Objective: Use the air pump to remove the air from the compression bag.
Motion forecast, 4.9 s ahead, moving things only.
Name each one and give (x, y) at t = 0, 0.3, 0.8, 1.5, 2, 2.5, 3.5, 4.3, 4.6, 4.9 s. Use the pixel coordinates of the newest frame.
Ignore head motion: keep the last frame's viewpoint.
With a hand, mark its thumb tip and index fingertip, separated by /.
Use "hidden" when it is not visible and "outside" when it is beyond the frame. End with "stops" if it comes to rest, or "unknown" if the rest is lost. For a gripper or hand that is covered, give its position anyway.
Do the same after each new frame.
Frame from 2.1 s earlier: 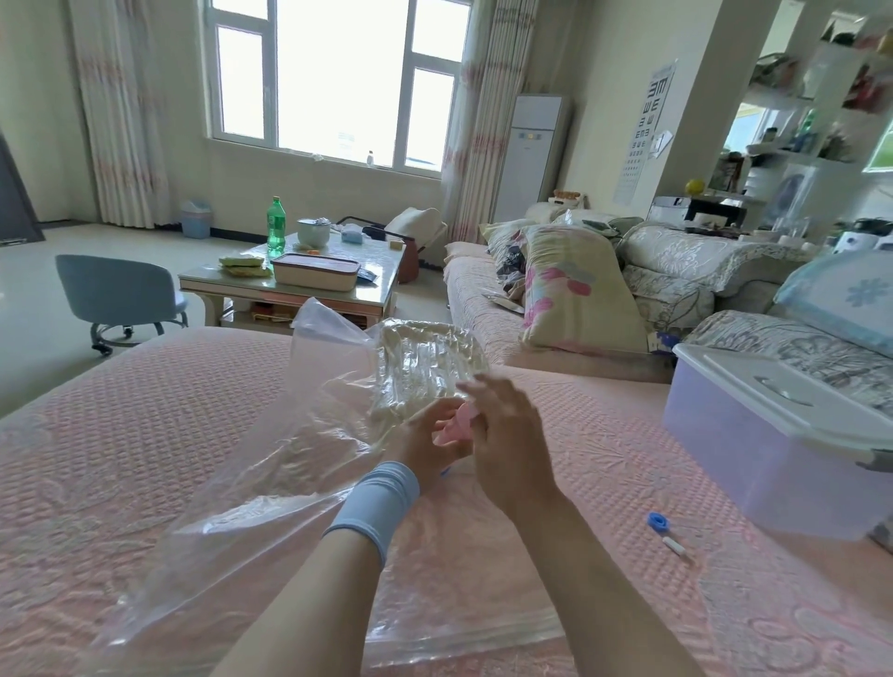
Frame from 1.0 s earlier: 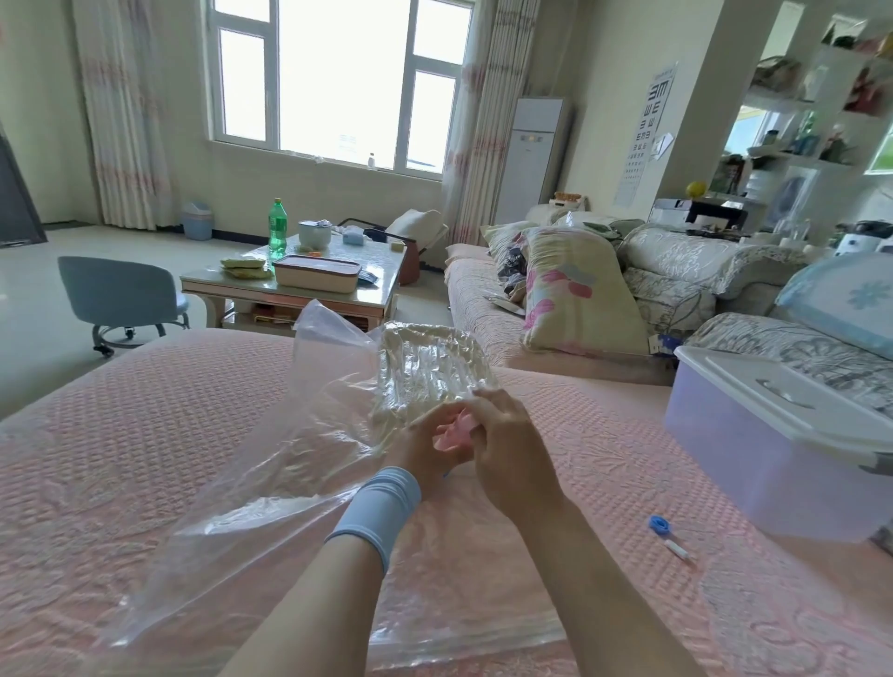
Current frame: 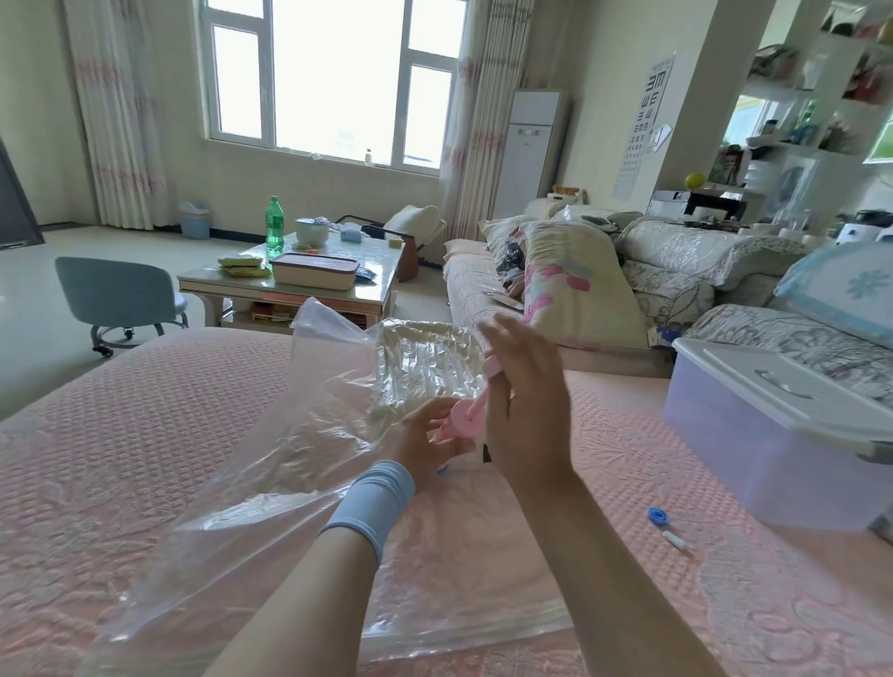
right hand: (502, 361)/(483, 329) (491, 361)/(468, 331) (474, 397)/(454, 371) (508, 335)/(491, 298) (483, 363)/(466, 334) (465, 399)/(451, 373) (465, 418)/(448, 398) (498, 350)/(472, 325) (468, 419)/(446, 401) (505, 338)/(483, 314)

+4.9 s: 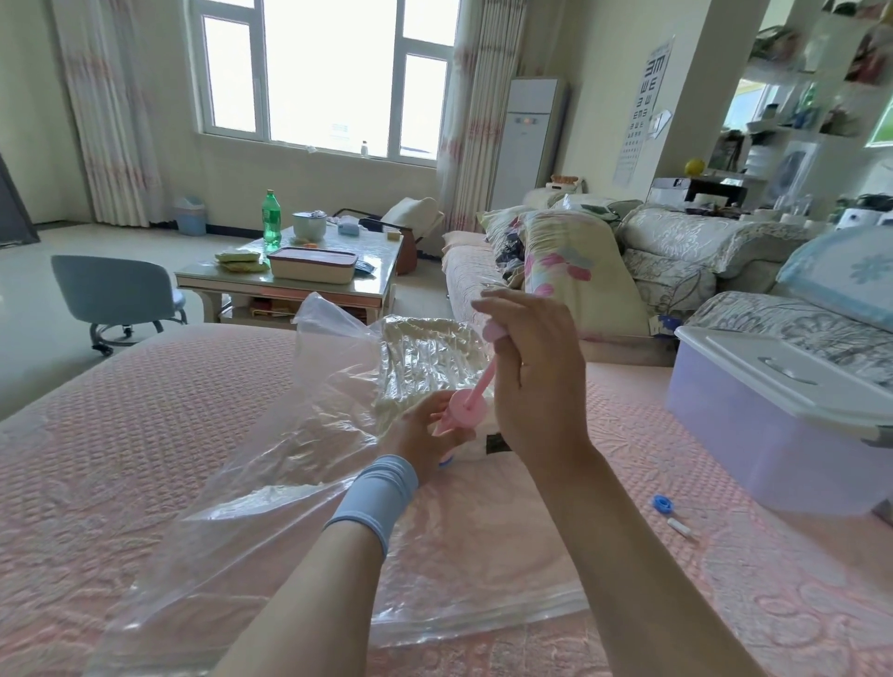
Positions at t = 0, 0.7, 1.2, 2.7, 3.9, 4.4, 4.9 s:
pink hand air pump: (462, 417) (450, 443) (447, 516) stops
left hand: (473, 434)/(469, 398) (415, 437)/(434, 401) (427, 385)/(419, 356) (298, 302)/(287, 330) (348, 378)/(332, 359) (343, 391)/(324, 364) (372, 378)/(362, 358)
right hand: (509, 327)/(486, 302) (457, 419)/(447, 393) (438, 405)/(434, 374) (368, 334)/(356, 340) (348, 371)/(355, 344) (348, 345)/(344, 332) (397, 358)/(407, 335)

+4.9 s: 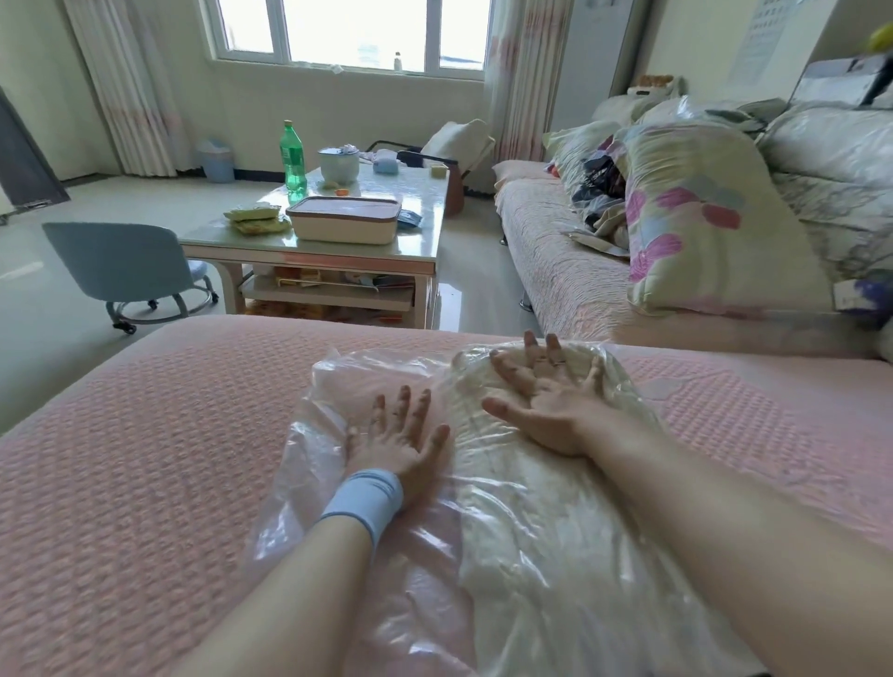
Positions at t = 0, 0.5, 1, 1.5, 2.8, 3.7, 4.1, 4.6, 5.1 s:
clear compression bag with cream garment: (467, 565) (509, 573) (531, 596) outside outside outside outside outside outside
left hand: (442, 426)/(423, 386) (582, 391)/(552, 347) (566, 422)/(533, 381) (598, 533)/(532, 449) outside/(343, 608) outside outside/(480, 625) outside/(577, 654) outside
right hand: (486, 400)/(494, 352) (584, 398)/(609, 356) (610, 417)/(627, 386) (608, 535)/(614, 455) outside/(372, 618) outside outside/(794, 665) outside outside

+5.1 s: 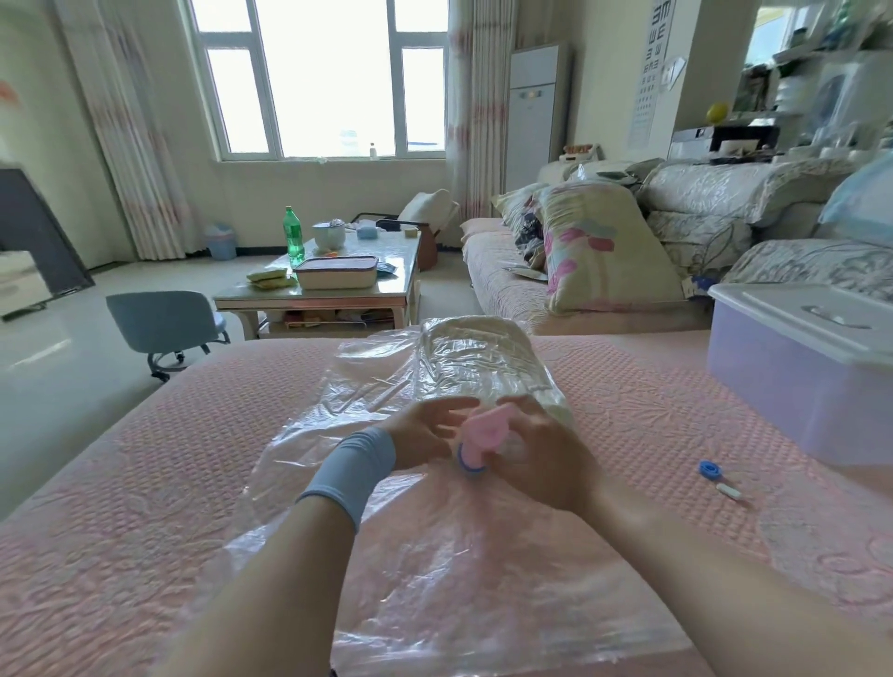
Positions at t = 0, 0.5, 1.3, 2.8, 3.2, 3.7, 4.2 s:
pink hand air pump: (481, 436) (483, 415) (483, 411) (483, 413) (477, 413) (475, 414) (474, 419)
left hand: (449, 462)/(479, 410) (497, 410)/(495, 382) (508, 426)/(496, 391) (500, 428)/(492, 394) (495, 425)/(490, 404) stops
right hand: (481, 454)/(482, 420) (489, 365)/(485, 304) (497, 315)/(473, 295) (504, 291)/(486, 269) (477, 355)/(455, 340) (478, 372)/(457, 362) (483, 389)/(461, 379)

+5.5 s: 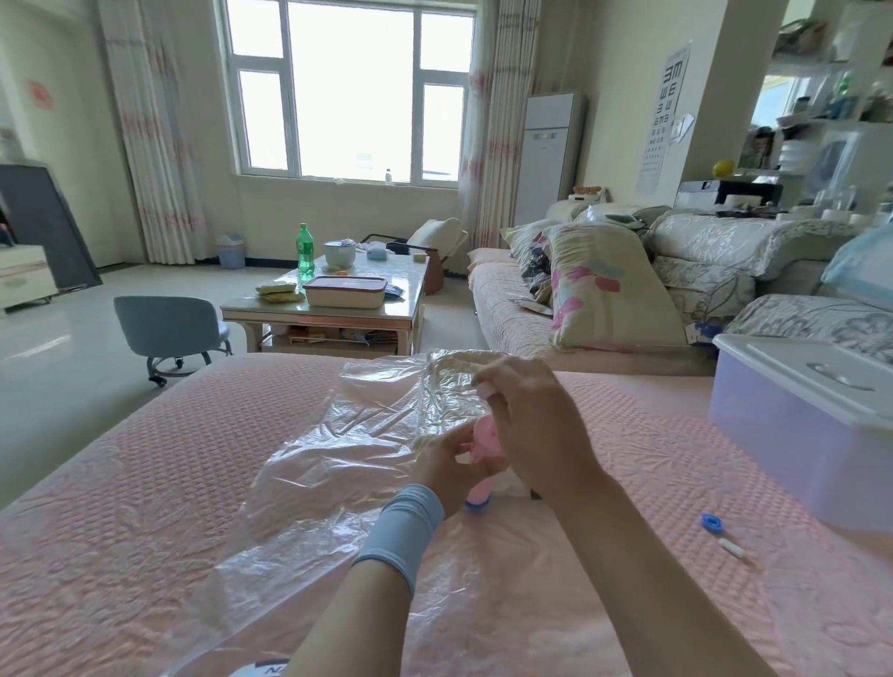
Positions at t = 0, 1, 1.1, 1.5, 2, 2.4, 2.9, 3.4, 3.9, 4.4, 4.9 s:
pink hand air pump: (484, 449) (479, 463) (477, 460) (487, 449) (470, 439) (476, 443) (472, 452) (466, 446) (468, 445) (468, 445) (472, 457)
left hand: (505, 461)/(497, 441) (477, 464)/(489, 424) (435, 448)/(476, 409) (507, 410)/(508, 412) (435, 332)/(450, 333) (473, 405)/(484, 404) (461, 420)/(483, 420) (448, 346)/(464, 334) (440, 314)/(455, 313) (463, 370)/(473, 375) (467, 428)/(483, 430)
right hand: (491, 388)/(477, 384) (490, 428)/(459, 404) (480, 426)/(454, 392) (464, 454)/(487, 384) (447, 458)/(453, 420) (452, 459)/(461, 425) (447, 454)/(457, 422) (442, 461)/(453, 426) (441, 463)/(453, 428) (445, 463)/(455, 429) (439, 459)/(465, 440)

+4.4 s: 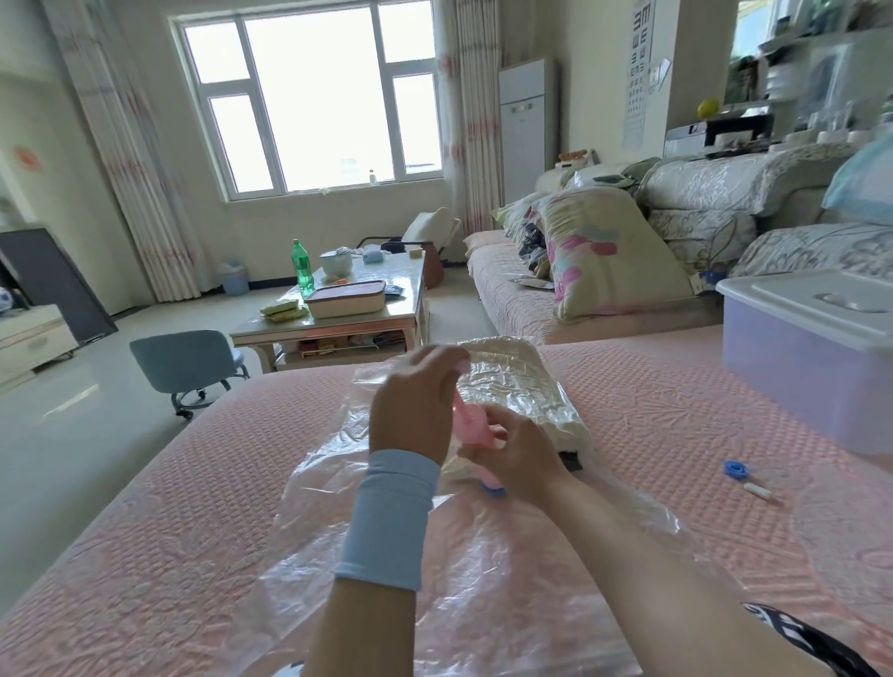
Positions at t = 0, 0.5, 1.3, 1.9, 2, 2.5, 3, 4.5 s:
left hand: (455, 360)/(466, 363) (471, 415)/(487, 415) (450, 346)/(462, 348) (468, 370)/(476, 377) (450, 330)/(458, 333) (475, 383)/(483, 388) (480, 412)/(490, 416) (469, 397)/(480, 403)

